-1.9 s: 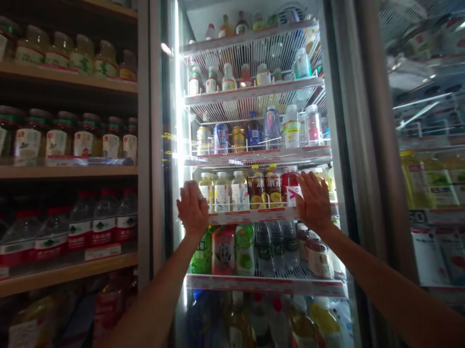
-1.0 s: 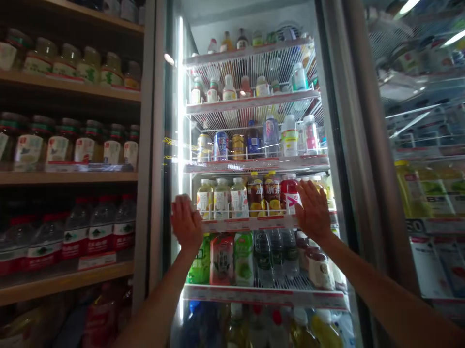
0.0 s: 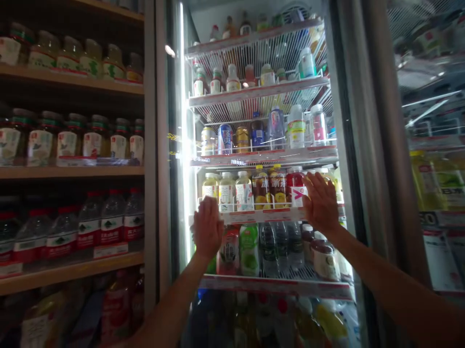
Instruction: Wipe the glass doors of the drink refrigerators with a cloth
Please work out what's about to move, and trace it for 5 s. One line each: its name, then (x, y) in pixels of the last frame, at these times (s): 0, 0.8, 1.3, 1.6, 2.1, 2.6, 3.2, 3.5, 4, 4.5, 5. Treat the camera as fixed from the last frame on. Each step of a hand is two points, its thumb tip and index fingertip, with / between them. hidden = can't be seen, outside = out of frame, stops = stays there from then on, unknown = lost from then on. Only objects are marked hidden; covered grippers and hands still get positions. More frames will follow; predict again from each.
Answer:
small beige cloth: (206, 206) (250, 192) (258, 193) (308, 173) (317, 198) (327, 211) (294, 223) (340, 229) (347, 234) (346, 240) (330, 264)
left hand: (218, 219)/(211, 201) (202, 218)/(187, 205) (201, 218)/(186, 204) (201, 219)/(187, 205) (204, 219)/(189, 206) (229, 229)/(209, 211) (227, 234)/(210, 214) (228, 249)/(215, 227) (230, 255)/(217, 233) (236, 260)/(219, 237) (246, 285)/(237, 262)
right hand: (303, 196)/(302, 176) (254, 205)/(246, 193) (264, 201)/(258, 189) (297, 183)/(300, 164) (308, 210)/(307, 192) (315, 218)/(316, 201) (288, 239)/(287, 221) (322, 238)/(320, 224) (330, 249)/(330, 230) (329, 260)/(329, 242) (322, 282)/(320, 264)

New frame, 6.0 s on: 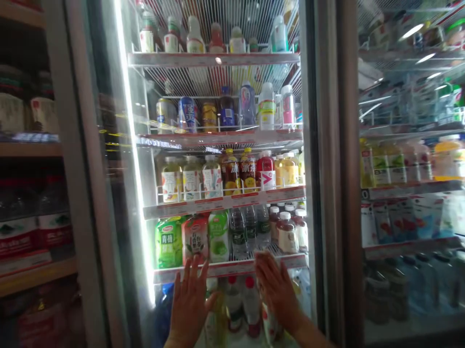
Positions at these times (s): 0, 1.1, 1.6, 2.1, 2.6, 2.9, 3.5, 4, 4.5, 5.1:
small beige cloth: (263, 261) (202, 273) (173, 271) (145, 241) (160, 210) (204, 197) (244, 215) (290, 180) (309, 153) (266, 142)
left hand: (214, 283)/(208, 262) (178, 280)/(172, 254) (151, 281)/(141, 255) (129, 274)/(119, 248) (122, 261)/(106, 234) (153, 247)/(136, 221) (204, 220)/(186, 193) (204, 219)/(186, 193) (211, 183)/(197, 158) (213, 183)/(199, 156)
right hand: (273, 273)/(260, 259) (213, 284)/(198, 275) (180, 287)/(164, 279) (155, 267)/(137, 256) (169, 240)/(150, 230) (204, 227)/(191, 214) (250, 224)/(238, 210) (286, 196)/(281, 179) (299, 171)/(301, 149) (270, 161)/(259, 143)

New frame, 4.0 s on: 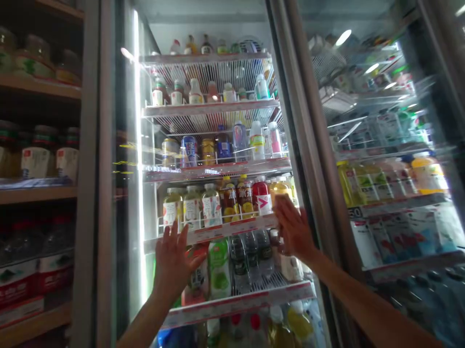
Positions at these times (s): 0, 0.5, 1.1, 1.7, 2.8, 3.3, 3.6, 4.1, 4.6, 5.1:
small beige cloth: (282, 206) (295, 180) (257, 173) (253, 174) (237, 157) (213, 176) (260, 156) (232, 177) (156, 172) (173, 173)
left hand: (203, 250)/(187, 224) (210, 213)/(197, 190) (212, 213)/(199, 188) (206, 213)/(197, 187) (198, 206)/(185, 178) (198, 206)/(186, 178) (198, 206)/(186, 178) (241, 187)/(236, 168) (187, 181)/(182, 165) (191, 188)/(183, 168)
right hand: (280, 221)/(273, 205) (289, 196)/(288, 177) (262, 189)/(251, 174) (256, 189)/(245, 176) (237, 178)/(228, 162) (224, 192)/(210, 177) (253, 175)/(247, 159) (246, 194)/(247, 170) (264, 188)/(264, 170) (266, 189)/(264, 175)

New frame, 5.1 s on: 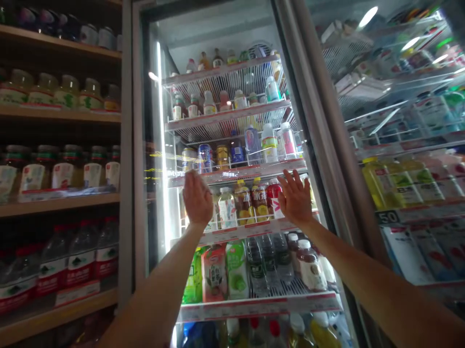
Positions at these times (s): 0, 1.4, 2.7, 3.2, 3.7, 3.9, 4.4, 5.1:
small beige cloth: (191, 180) (204, 177) (252, 183) (226, 181) (212, 183) (248, 186) (251, 185) (235, 181)
left hand: (207, 193)/(199, 176) (220, 189)/(212, 173) (255, 200)/(255, 181) (236, 200)/(233, 182) (227, 200)/(222, 183) (248, 206)/(249, 188) (251, 204)/(253, 187) (238, 201)/(240, 184)

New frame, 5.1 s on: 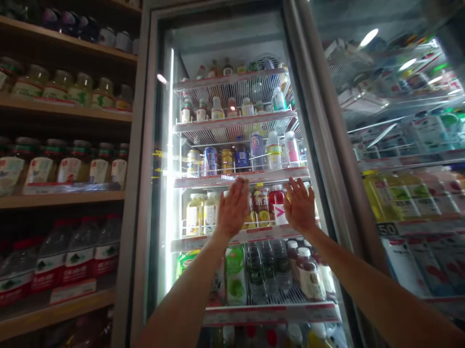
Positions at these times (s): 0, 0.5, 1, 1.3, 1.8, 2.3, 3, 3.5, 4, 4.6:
small beige cloth: (241, 185) (243, 195) (247, 204) (193, 202) (191, 199) (185, 203) (236, 210) (202, 217) (171, 220) (216, 206)
left hand: (243, 204)/(246, 188) (241, 217)/(246, 200) (244, 228)/(251, 212) (211, 215)/(206, 198) (211, 208)/(205, 192) (209, 212)/(202, 196) (238, 231)/(239, 214) (216, 236)/(215, 218) (193, 225)/(181, 211) (230, 221)/(226, 203)
right hand: (284, 198)/(282, 184) (284, 198)/(283, 184) (285, 199)/(283, 184) (284, 198)/(283, 184) (284, 198)/(282, 185) (285, 198)/(283, 185) (285, 198)/(283, 185) (284, 197)/(283, 185) (284, 197)/(283, 184) (316, 218)/(316, 197)

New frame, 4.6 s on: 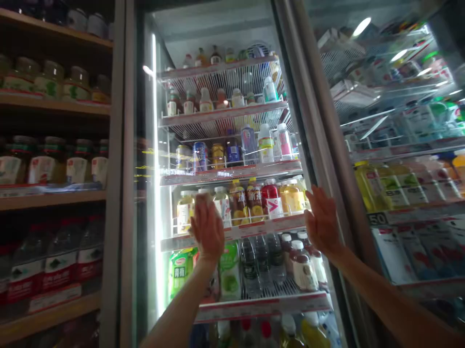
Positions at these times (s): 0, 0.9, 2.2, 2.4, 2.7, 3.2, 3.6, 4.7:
small beige cloth: (202, 202) (261, 241) (195, 283) (166, 308) (211, 308) (226, 260) (246, 241) (306, 251)
left hand: (218, 217)/(212, 199) (259, 262)/(266, 246) (200, 308)/(204, 290) (187, 321)/(189, 301) (211, 331)/(218, 312) (226, 285)/(230, 268) (247, 264)/(252, 247) (316, 270)/(331, 256)
right hand: (305, 211)/(304, 190) (283, 243)/(282, 224) (262, 283)/(253, 263) (262, 287)/(252, 267) (266, 290)/(256, 269) (278, 282)/(269, 261) (295, 269)/(290, 248) (342, 256)/(343, 233)

